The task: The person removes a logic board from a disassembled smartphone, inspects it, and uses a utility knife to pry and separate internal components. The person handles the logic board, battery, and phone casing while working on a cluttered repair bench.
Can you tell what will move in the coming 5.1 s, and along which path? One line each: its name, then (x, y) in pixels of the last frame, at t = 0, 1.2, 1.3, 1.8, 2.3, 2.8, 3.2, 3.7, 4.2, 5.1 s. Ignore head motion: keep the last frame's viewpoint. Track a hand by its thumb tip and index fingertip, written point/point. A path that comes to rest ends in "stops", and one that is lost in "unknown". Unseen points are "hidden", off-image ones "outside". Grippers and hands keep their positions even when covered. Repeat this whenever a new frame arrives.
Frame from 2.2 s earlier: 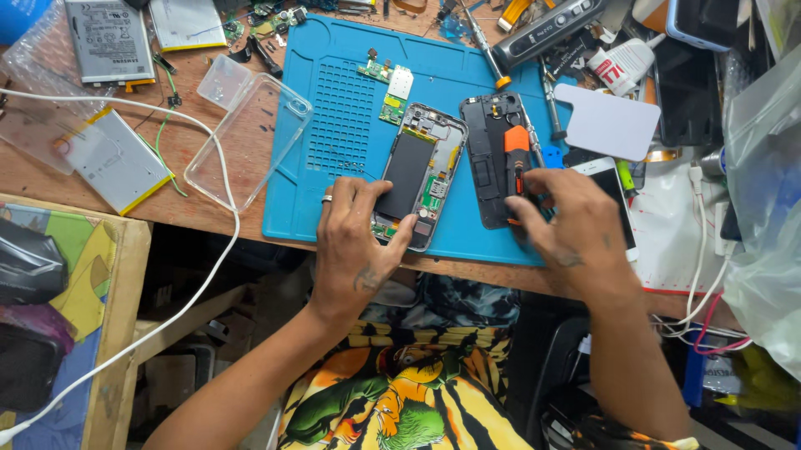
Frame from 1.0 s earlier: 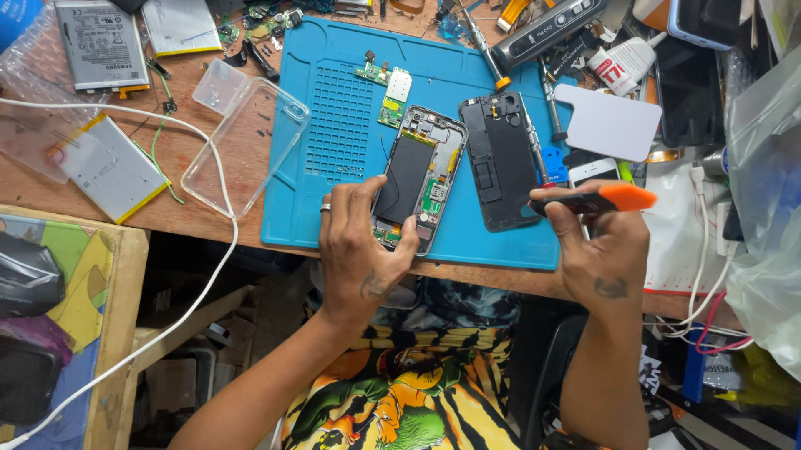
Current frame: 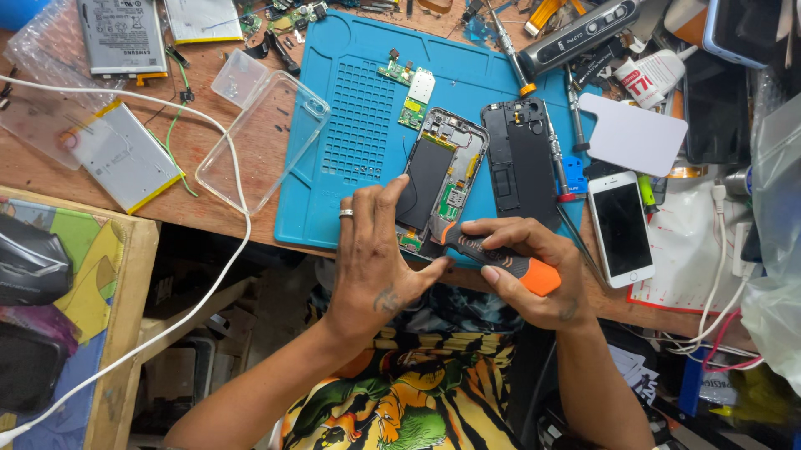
orange and black pry knife: (498, 256) (489, 247) (487, 245) (482, 244) (479, 250) (478, 250) (480, 245) stops
left hand: (449, 262)/(403, 175) (447, 262)/(400, 178) (447, 263)/(400, 178) (450, 262)/(400, 178) (447, 263)/(401, 178) (450, 261)/(403, 176) (451, 263)/(405, 177) (449, 263)/(405, 179) (454, 266)/(403, 181) (434, 264)/(411, 228)

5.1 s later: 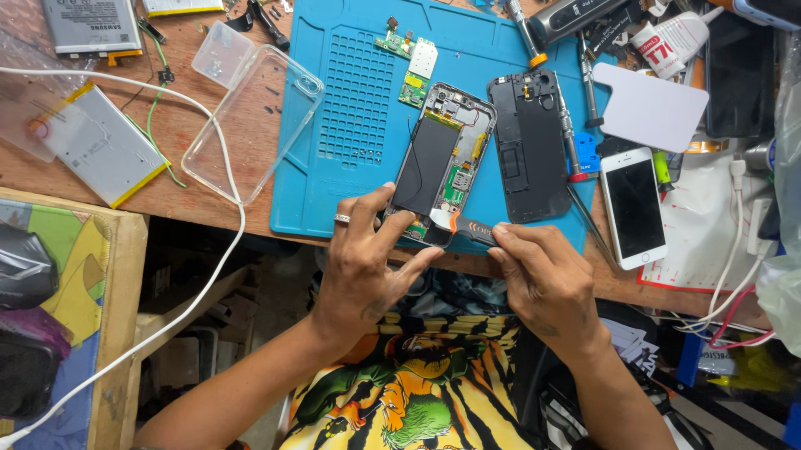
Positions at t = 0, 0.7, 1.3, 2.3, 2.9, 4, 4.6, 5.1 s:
orange and black pry knife: (484, 233) (486, 233) (492, 228) (494, 199) stops
left hand: (436, 254)/(411, 217) (435, 254)/(413, 218) (439, 253)/(411, 218) (447, 245)/(408, 226) (448, 246)/(406, 230) stops
right hand: (492, 250)/(499, 229) (494, 249)/(502, 228) (502, 247)/(508, 222) (505, 220)/(510, 194) (507, 220)/(505, 199) (506, 217)/(506, 194) stops

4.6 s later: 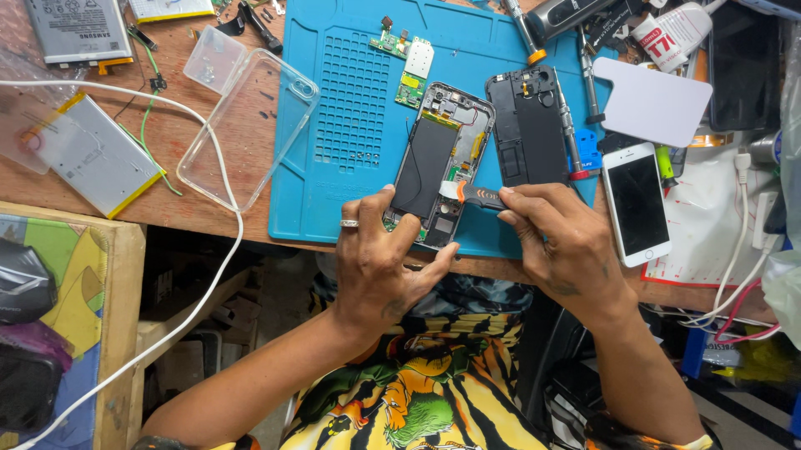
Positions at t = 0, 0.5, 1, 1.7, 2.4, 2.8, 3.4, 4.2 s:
orange and black pry knife: (492, 199) (491, 198) (496, 200) (523, 148) (514, 141) (514, 140) (498, 138) (496, 137)
left hand: (450, 247)/(409, 234) (450, 246)/(411, 233) (449, 245)/(410, 227) (472, 227)/(409, 141) (466, 206)/(419, 130) (466, 205)/(420, 129) (468, 206)/(421, 132) (469, 207)/(426, 141)
right hand: (507, 212)/(505, 190) (507, 211)/(504, 190) (510, 220)/(511, 194) (525, 172)/(529, 134) (512, 162)/(514, 122) (516, 158)/(514, 123) (508, 161)/(505, 124) (507, 162)/(507, 125)

